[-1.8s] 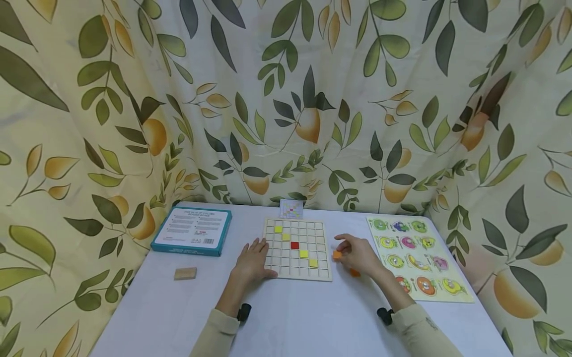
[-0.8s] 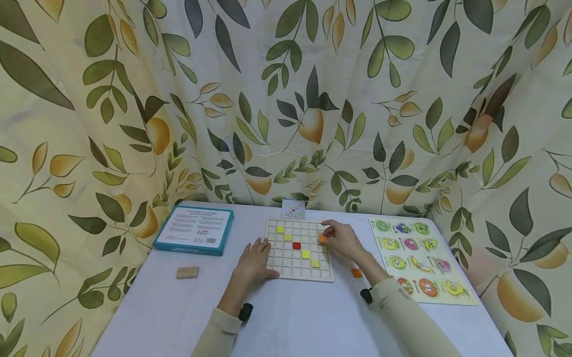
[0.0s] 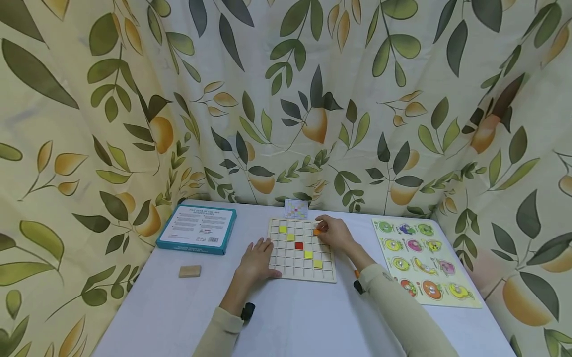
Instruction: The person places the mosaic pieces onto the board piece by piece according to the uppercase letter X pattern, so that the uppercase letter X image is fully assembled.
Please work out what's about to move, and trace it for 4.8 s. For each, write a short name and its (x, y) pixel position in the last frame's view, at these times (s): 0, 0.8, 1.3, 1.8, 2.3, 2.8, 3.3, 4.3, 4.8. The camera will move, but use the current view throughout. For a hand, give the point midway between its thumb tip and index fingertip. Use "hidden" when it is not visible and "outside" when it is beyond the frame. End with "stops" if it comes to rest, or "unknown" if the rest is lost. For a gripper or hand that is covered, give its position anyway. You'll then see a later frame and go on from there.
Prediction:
orange square mosaic tile: (357, 274) (357, 274) (357, 274) (357, 274) (357, 274) (360, 273) (360, 272) (348, 259) (336, 246)
right hand: (328, 227) (326, 227) (330, 231) (345, 239) (359, 250) (369, 266) (369, 270) (357, 253) (346, 241)

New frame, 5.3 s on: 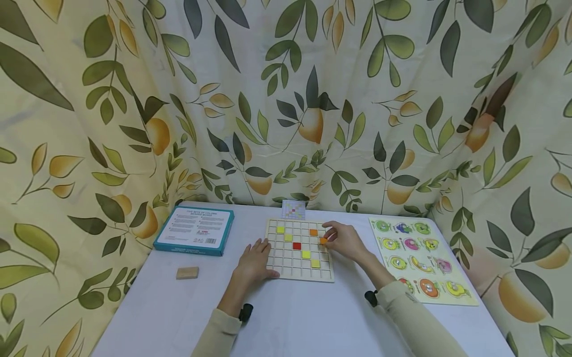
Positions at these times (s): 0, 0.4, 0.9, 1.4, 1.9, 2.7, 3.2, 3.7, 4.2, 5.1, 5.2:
orange square mosaic tile: (324, 241) (317, 239) (312, 237) (309, 238) stops
right hand: (333, 235) (326, 234) (321, 233) (318, 233) (315, 234) (316, 235) (315, 235) (319, 234) (343, 233) (362, 244) (363, 243)

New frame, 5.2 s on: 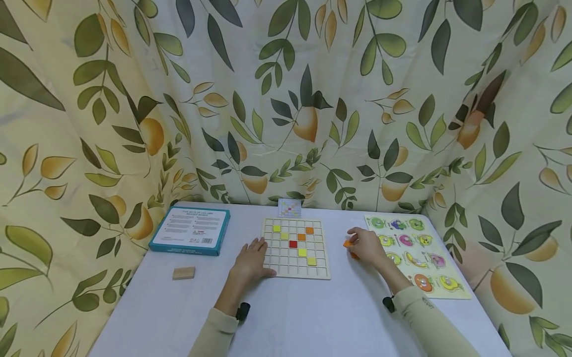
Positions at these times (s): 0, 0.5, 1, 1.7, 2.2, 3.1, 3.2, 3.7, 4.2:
orange square mosaic tile: (348, 244) (338, 240) (323, 237) (296, 243) (285, 248) stops
right hand: (358, 240) (348, 235) (333, 233) (306, 238) (294, 244) (295, 248) (295, 248) (310, 243) (341, 240)

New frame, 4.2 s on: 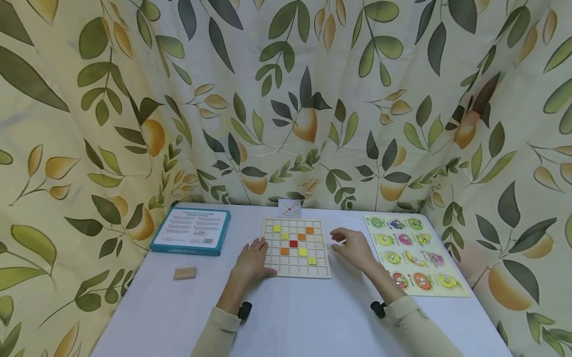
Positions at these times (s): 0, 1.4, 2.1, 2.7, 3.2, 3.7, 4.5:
orange square mosaic tile: hidden (353, 253) (338, 246) (313, 245) (296, 251) (282, 254) (275, 259)
right hand: (341, 239) (365, 250) (350, 242) (324, 240) (308, 246) (293, 250) (287, 253)

